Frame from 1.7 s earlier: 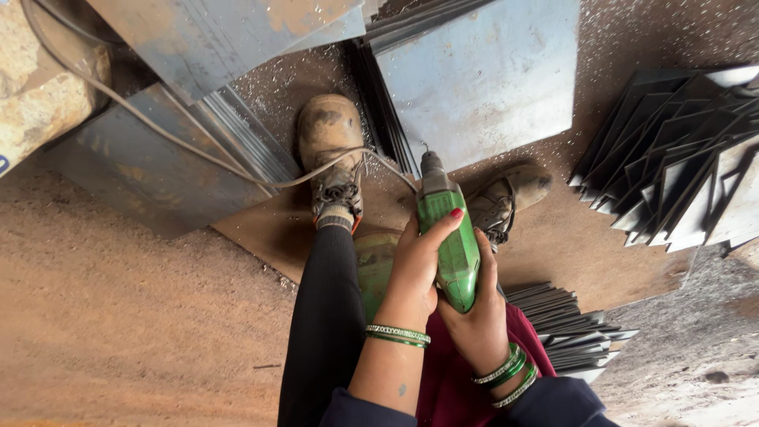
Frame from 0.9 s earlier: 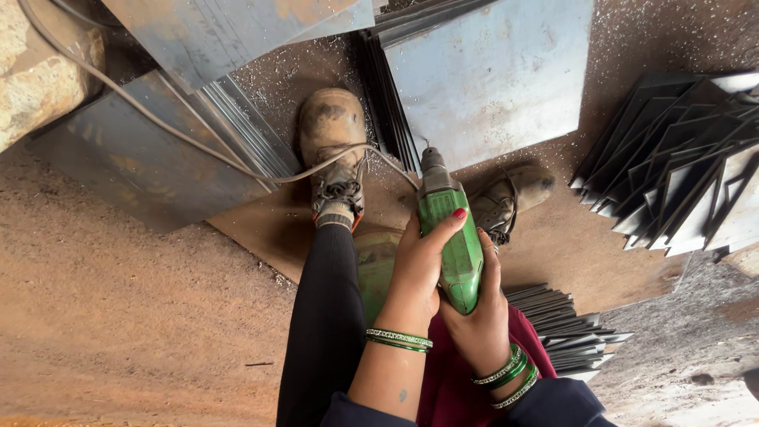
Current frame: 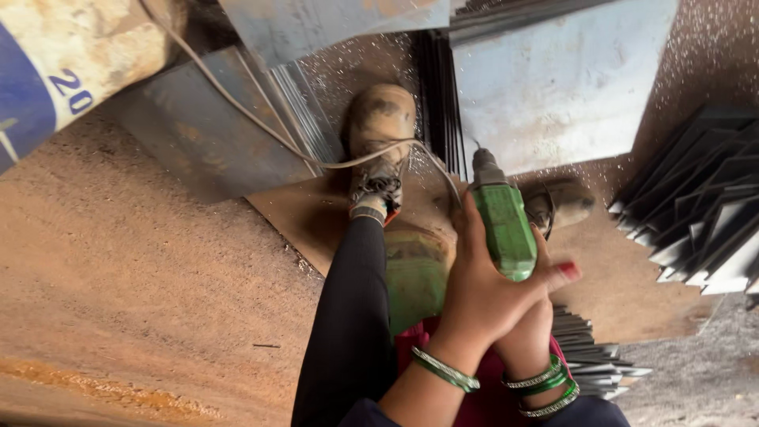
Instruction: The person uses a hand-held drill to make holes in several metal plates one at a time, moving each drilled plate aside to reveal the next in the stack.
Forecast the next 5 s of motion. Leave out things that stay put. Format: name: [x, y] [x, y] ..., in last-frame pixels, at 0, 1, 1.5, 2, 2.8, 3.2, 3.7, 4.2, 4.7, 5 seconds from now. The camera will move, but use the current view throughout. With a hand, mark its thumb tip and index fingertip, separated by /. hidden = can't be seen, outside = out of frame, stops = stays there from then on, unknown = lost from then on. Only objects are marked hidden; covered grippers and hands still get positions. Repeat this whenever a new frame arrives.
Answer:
green electric drill: [503, 219] [482, 218] [482, 220] [492, 223] [541, 230] stops
left hand: [576, 273]/[466, 181] [527, 256]/[472, 194] [527, 259]/[471, 197] [539, 259]/[478, 196] [589, 289]/[540, 204] [586, 290]/[540, 204] [584, 288]/[540, 202] [587, 287]/[540, 202] [593, 284]/[539, 199] [596, 284]/[544, 198]
right hand: [482, 273]/[529, 230] [462, 276]/[517, 231] [470, 269]/[505, 232] [537, 255]/[505, 224] [562, 278]/[547, 238] [553, 280]/[545, 241] [555, 280]/[545, 240] [510, 284]/[556, 240] [530, 275]/[535, 239] [547, 280]/[545, 244]

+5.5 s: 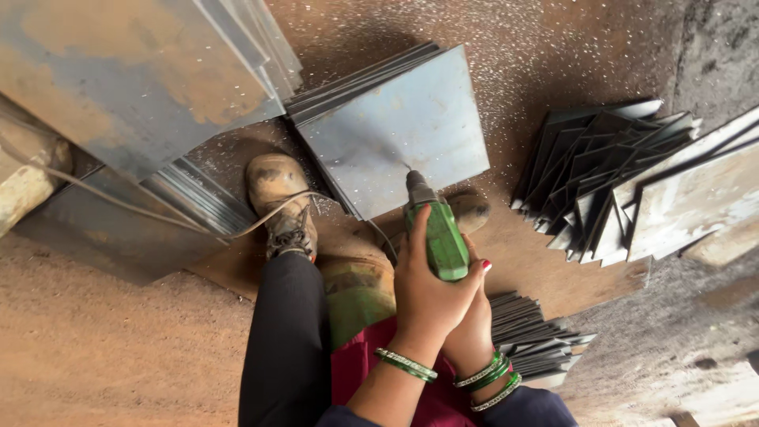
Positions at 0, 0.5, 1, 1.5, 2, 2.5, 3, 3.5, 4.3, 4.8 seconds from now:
green electric drill: [438, 230] [439, 224] [431, 218] [420, 207] [421, 205] [422, 203] [423, 203] [423, 199] [421, 198] [423, 192]
left hand: [485, 262]/[427, 203] [482, 259]/[427, 201] [477, 255]/[417, 198] [467, 245]/[403, 188] [467, 244]/[401, 186] [469, 244]/[404, 184] [469, 243]/[403, 182] [471, 240]/[402, 180] [464, 226]/[407, 175] [472, 225]/[410, 172]
right hand: [460, 268]/[452, 238] [433, 270]/[453, 231] [471, 253]/[442, 222] [441, 249]/[436, 211] [441, 247]/[437, 211] [442, 245]/[434, 211] [443, 243]/[433, 211] [445, 243]/[430, 213] [404, 264]/[457, 210] [416, 255]/[458, 208]

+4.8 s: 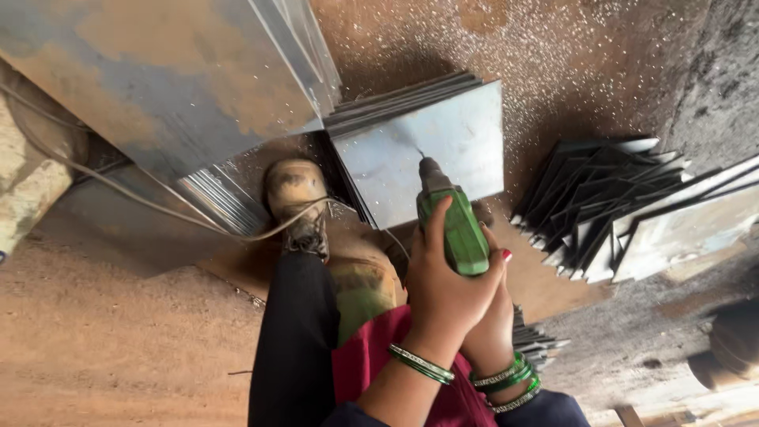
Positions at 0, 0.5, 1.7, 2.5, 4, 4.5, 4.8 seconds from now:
green electric drill: [454, 222] [449, 225] [420, 215] [424, 207] [420, 230] [357, 288] [353, 292]
left hand: [503, 259]/[448, 203] [494, 256]/[442, 203] [458, 247]/[400, 200] [455, 240]/[396, 194] [469, 266]/[408, 203] [391, 119]/[383, 91] [476, 34]/[454, 26]
right hand: [441, 281]/[483, 238] [467, 265]/[465, 232] [426, 270]/[433, 238] [434, 274]/[445, 252] [414, 289]/[443, 241] [342, 332]/[386, 275] [334, 335]/[380, 275]

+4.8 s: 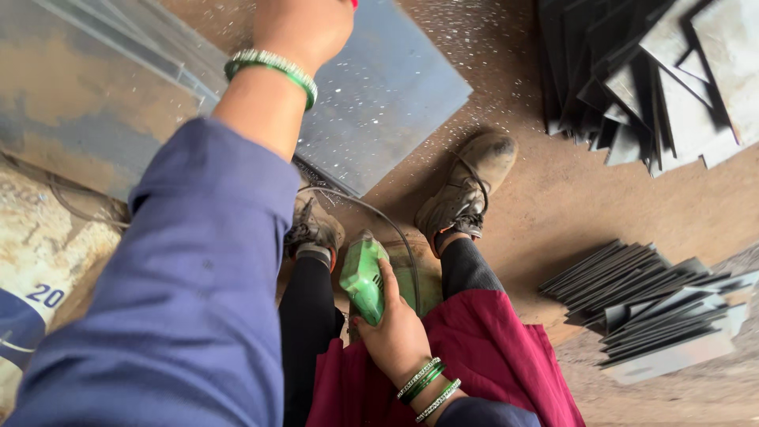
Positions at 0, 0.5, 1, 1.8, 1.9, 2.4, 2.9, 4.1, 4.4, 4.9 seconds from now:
green electric drill: [364, 278] [361, 277] [356, 275] [342, 283] [333, 283] [351, 272] [346, 273] [346, 240] stops
square grey metal plate: [374, 95] [362, 97] [352, 112] [472, 129] [532, 110] [703, 79] stops
left hand: outside/[320, 5] outside [375, 56]/[350, 36] [549, 160]/[526, 144] [677, 153]/[647, 132] outside [319, 218]/[271, 195] [337, 230]/[338, 205] stops
right hand: [357, 321]/[388, 254] [349, 328]/[386, 258] [346, 328]/[381, 259] [335, 338]/[363, 262] [324, 346]/[355, 265] [332, 328]/[375, 254] [335, 328]/[375, 255] [350, 291]/[367, 228] stops

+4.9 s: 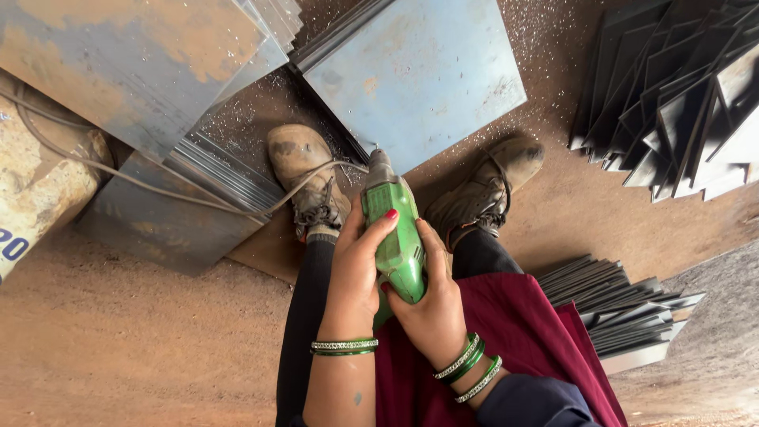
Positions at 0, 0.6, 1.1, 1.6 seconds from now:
left hand: [392, 217]/[382, 187] [400, 217]/[387, 187] [401, 216]/[383, 189] [441, 239]/[363, 195]

